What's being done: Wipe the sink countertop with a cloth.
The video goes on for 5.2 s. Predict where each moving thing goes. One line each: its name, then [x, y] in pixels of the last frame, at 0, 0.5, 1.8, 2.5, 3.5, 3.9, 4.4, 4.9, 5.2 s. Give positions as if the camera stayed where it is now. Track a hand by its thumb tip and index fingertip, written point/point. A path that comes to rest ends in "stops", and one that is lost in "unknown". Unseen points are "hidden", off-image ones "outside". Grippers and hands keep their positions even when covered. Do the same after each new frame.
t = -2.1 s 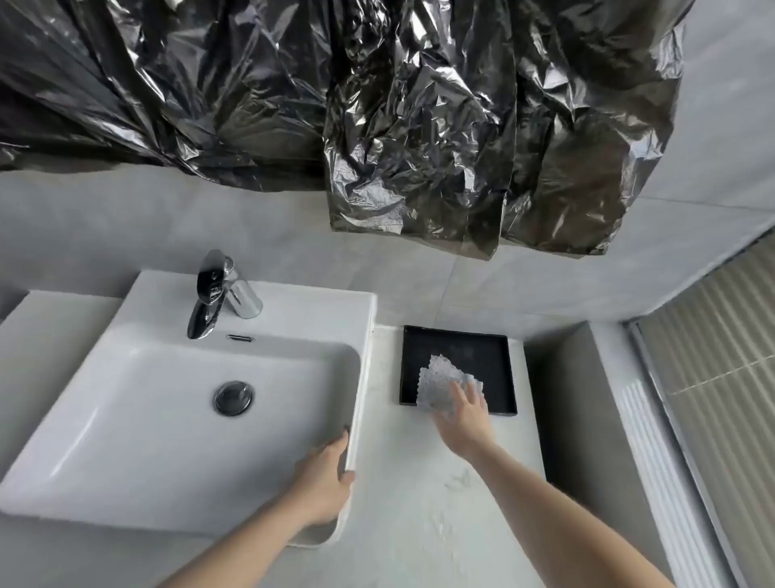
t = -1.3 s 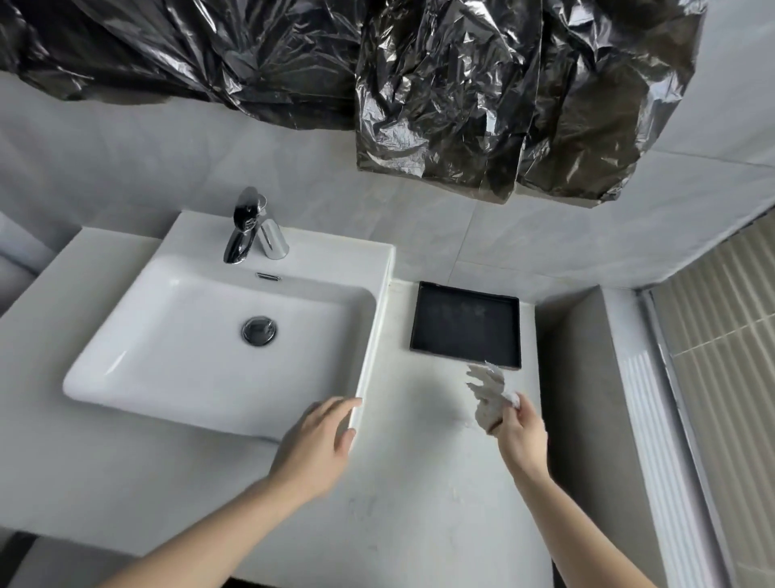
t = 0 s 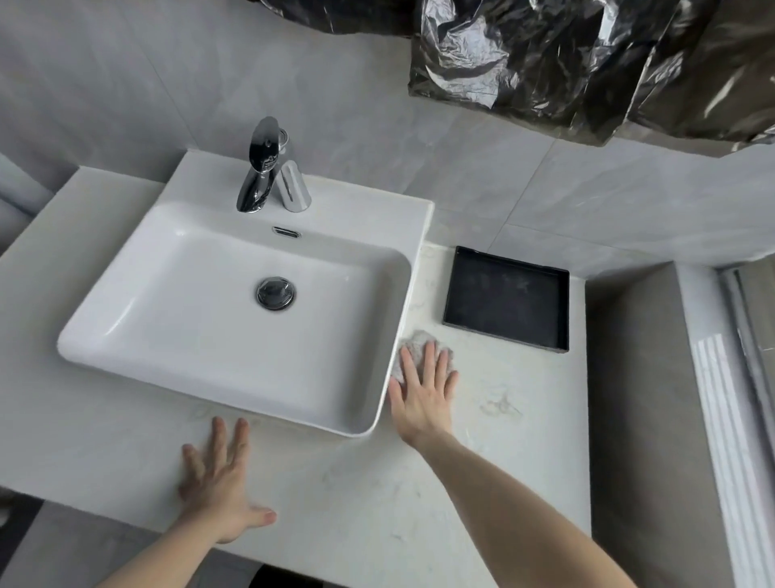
small gray cloth: [421, 356] [522, 387] [417, 413] [395, 396] [448, 364] [517, 389] [523, 412] [413, 393] [479, 412]
right hand: [396, 378]/[409, 347] [504, 398]/[532, 371] [412, 436]/[415, 399] [387, 416]/[392, 381] [439, 380]/[452, 351] [509, 408]/[512, 380] [517, 436]/[527, 407] [392, 420]/[397, 380] [465, 435]/[474, 401]

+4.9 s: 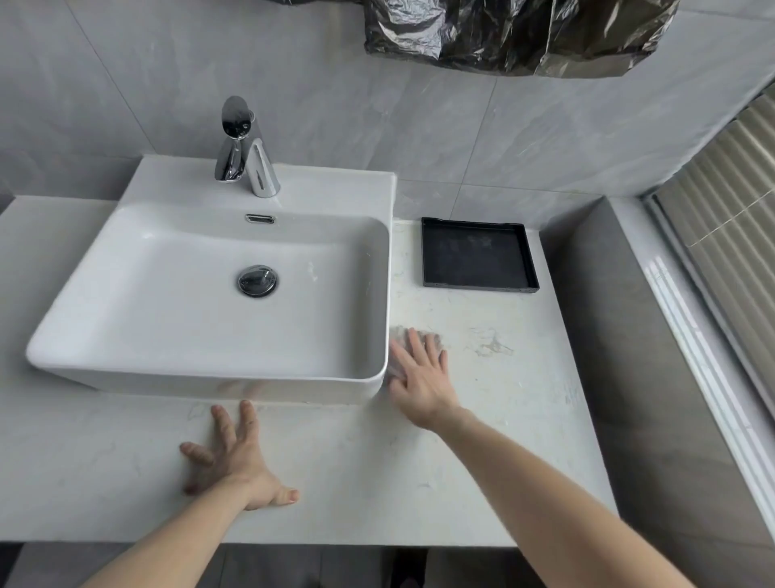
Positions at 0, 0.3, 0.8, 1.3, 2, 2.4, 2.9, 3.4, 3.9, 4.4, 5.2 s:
small gray cloth: [412, 347] [476, 353] [403, 368] [560, 381] [539, 393] [405, 402] [578, 420] [416, 427] [510, 428] [526, 446] [491, 448]
left hand: [308, 498]/[249, 399] [308, 498]/[249, 399] [308, 498]/[247, 398] [307, 498]/[249, 400] [306, 498]/[249, 400] [307, 497]/[247, 400] [307, 499]/[246, 401] [305, 500]/[248, 401] [303, 499]/[249, 413] [314, 487]/[258, 426] [321, 501]/[259, 427]
right hand: [397, 376]/[394, 338] [468, 375]/[468, 346] [411, 391]/[401, 353] [566, 404]/[564, 373] [549, 433]/[545, 388] [414, 423]/[403, 384] [589, 440]/[587, 406] [415, 452]/[415, 410] [504, 453]/[503, 415] [522, 471]/[526, 431] [484, 474]/[488, 431]

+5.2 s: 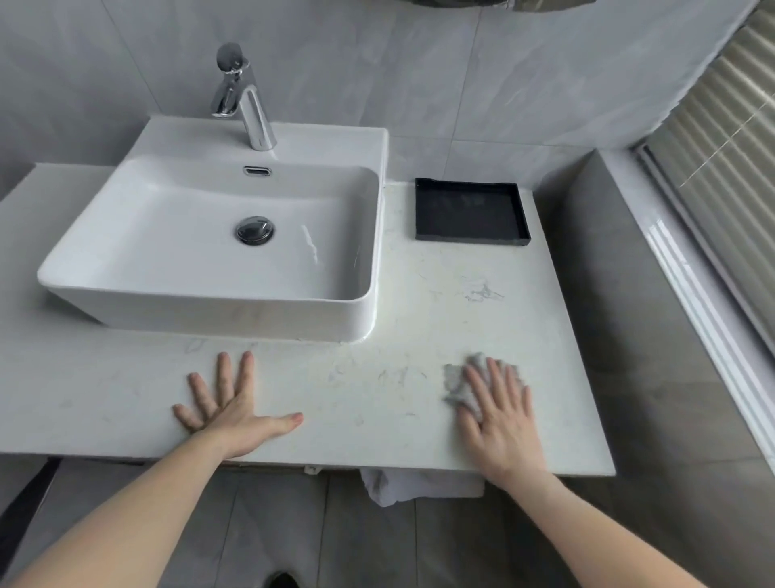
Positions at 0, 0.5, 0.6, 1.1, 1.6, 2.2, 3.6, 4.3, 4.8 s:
small gray cloth: [477, 378] [413, 383] [392, 401] [594, 394] [416, 410] [397, 396] [466, 408] [434, 386] [426, 374]
left hand: [308, 417]/[252, 355] [309, 418]/[252, 356] [309, 418]/[253, 356] [309, 419]/[252, 357] [310, 420]/[253, 356] [307, 418]/[251, 356] [270, 446]/[243, 362] stops
right hand: [469, 402]/[474, 363] [413, 422]/[405, 377] [373, 433]/[375, 386] [586, 411]/[592, 378] [406, 443]/[407, 396] [385, 435]/[380, 388] [445, 434]/[472, 387] [469, 416]/[448, 373] [428, 405]/[431, 361]

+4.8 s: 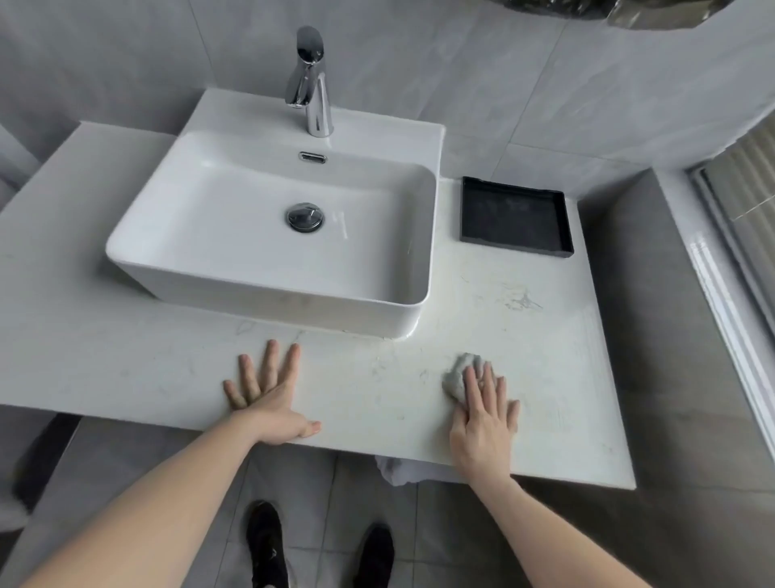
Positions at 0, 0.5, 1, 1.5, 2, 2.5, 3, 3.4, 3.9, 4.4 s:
small gray cloth: [467, 377] [462, 365] [419, 395] [560, 389] [403, 396] [519, 407] [402, 381] [352, 368] [375, 361] [304, 361]
left hand: [321, 430]/[295, 349] [323, 432]/[297, 349] [320, 430]/[296, 349] [318, 433]/[299, 351] [325, 432]/[300, 351] [324, 430]/[297, 348] [214, 404]/[210, 343] [120, 398]/[95, 328] stops
right hand: [466, 406]/[474, 365] [479, 389]/[473, 355] [420, 439]/[420, 385] [574, 418]/[571, 389] [426, 443]/[412, 392] [503, 431]/[523, 400] [412, 414]/[414, 378] [338, 395]/[357, 361] [381, 386]/[387, 358] [291, 398]/[299, 351]

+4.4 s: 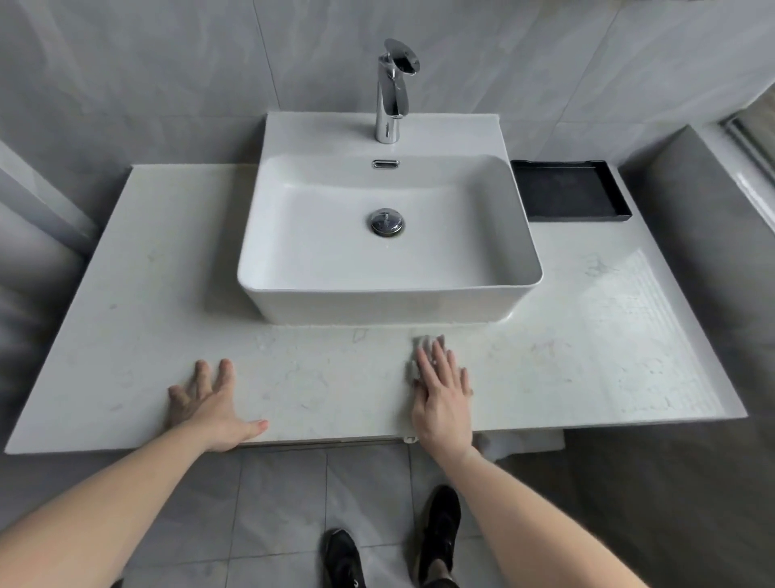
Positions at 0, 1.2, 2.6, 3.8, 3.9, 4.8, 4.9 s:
small gray cloth: [429, 356] [454, 364] [402, 368] [179, 393] [182, 392] [34, 414] [40, 406]
left hand: [272, 421]/[225, 359] [272, 425]/[244, 375] [134, 441]/[112, 380] [138, 440]/[115, 378] [136, 439]/[113, 378] [56, 444]/[77, 400] [52, 426]/[77, 391]
right hand: [425, 392]/[422, 348] [478, 403]/[450, 357] [370, 389]/[393, 355] [175, 443]/[174, 386] [186, 432]/[186, 380] [333, 440]/[352, 385] [331, 439]/[351, 385]

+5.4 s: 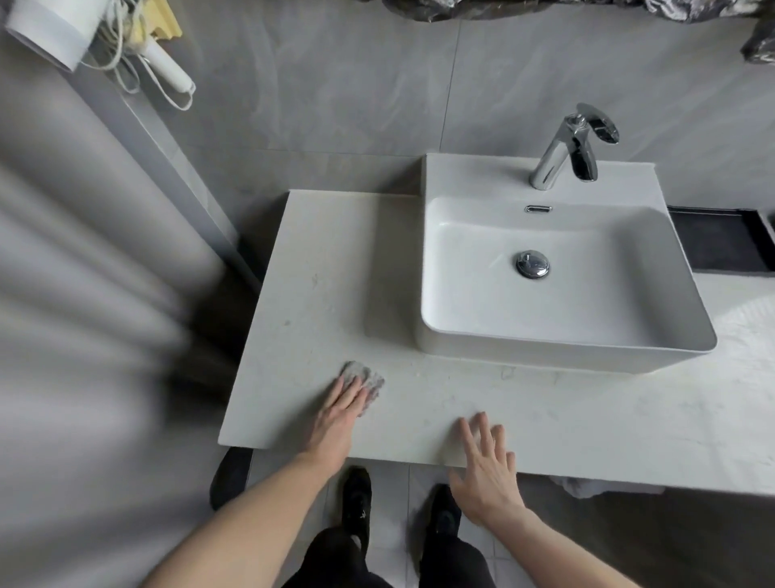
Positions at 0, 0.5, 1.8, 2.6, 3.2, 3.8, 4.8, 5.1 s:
small gray cloth: [360, 384] [301, 363] [462, 381] [396, 367] [264, 348] [339, 323] [294, 294] [309, 291]
left hand: [328, 421]/[363, 376] [289, 386]/[308, 353] [461, 415]/[483, 373] [410, 396]/[419, 350] [274, 365]/[289, 344] [341, 350]/[353, 338] [295, 321]/[314, 306] [320, 320]/[335, 288]
right hand: [454, 468]/[466, 416] [439, 465]/[464, 418] [522, 474]/[539, 424] [503, 407]/[494, 364] [440, 333]/[438, 327] [429, 320]/[430, 328] [429, 320]/[427, 314] [428, 319]/[426, 313]

